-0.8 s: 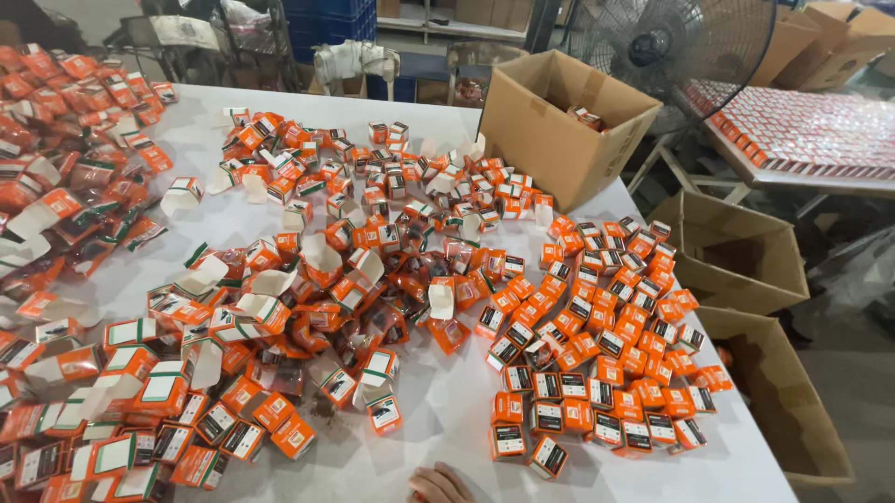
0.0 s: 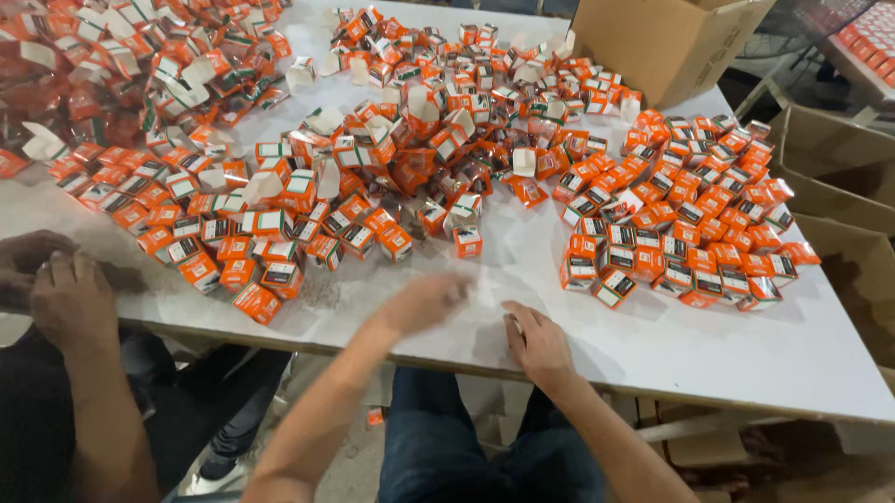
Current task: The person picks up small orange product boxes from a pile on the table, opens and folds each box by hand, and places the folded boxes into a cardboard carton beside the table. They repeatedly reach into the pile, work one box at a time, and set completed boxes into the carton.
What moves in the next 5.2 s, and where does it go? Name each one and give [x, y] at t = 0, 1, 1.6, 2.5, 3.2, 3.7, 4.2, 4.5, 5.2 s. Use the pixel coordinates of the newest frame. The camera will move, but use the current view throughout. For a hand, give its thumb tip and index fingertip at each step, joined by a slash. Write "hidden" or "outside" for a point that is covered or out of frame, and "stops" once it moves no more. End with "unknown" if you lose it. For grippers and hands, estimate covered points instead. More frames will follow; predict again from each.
small orange product box: [473, 289] [515, 329] [508, 332] [517, 332] [518, 338] [516, 337] [516, 347] [516, 346] [572, 302]
orange plastic packet: hidden hidden hidden [527, 327] [517, 344] hidden hidden hidden hidden
left hand: [466, 292]/[478, 285] [500, 360]/[504, 346] [509, 363]/[497, 339] [515, 361]/[515, 317] [509, 366]/[512, 333] [511, 365]/[512, 345] [505, 368]/[497, 338] [507, 368]/[503, 340] [462, 186]/[453, 169]
right hand: [508, 327]/[507, 311] [531, 320]/[535, 310] [519, 327]/[535, 316] [530, 367]/[525, 336] [516, 359]/[521, 332] [524, 349]/[524, 333] [521, 363]/[519, 342] [520, 358]/[519, 344] [536, 338]/[542, 315]

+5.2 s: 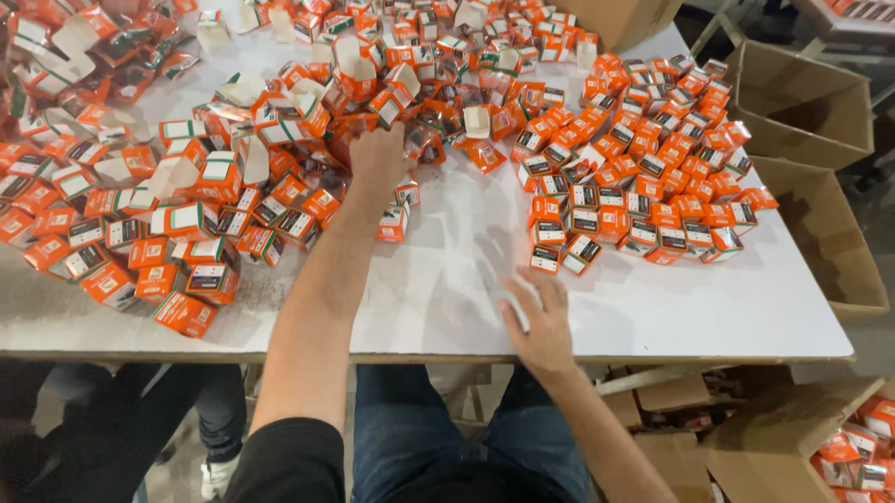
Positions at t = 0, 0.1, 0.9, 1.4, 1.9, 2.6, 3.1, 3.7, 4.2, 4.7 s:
small orange product box: [393, 222] [393, 222] [393, 222] [454, 263] [473, 320] [476, 317] [480, 317] [482, 315] [475, 309] [480, 327]
orange plastic packet: hidden hidden [503, 321] [508, 313] [512, 317] [492, 307] [481, 319] [479, 317] hidden hidden
left hand: [413, 148]/[402, 129] [402, 134]/[403, 125] [482, 307]/[491, 300] [442, 293]/[445, 249] [449, 341]/[452, 327] [480, 339]/[475, 287] [479, 344]/[477, 313] [477, 339]/[470, 315] [470, 337]/[471, 321] [467, 341]/[455, 320]
right hand: [505, 303]/[509, 280] [500, 317]/[501, 295] [499, 311]/[498, 282] [486, 307]/[488, 288] [496, 305]/[498, 297] [484, 329]/[503, 303] [489, 337]/[488, 316] [491, 331]/[488, 310] [485, 335]/[481, 312] [481, 341]/[475, 316]

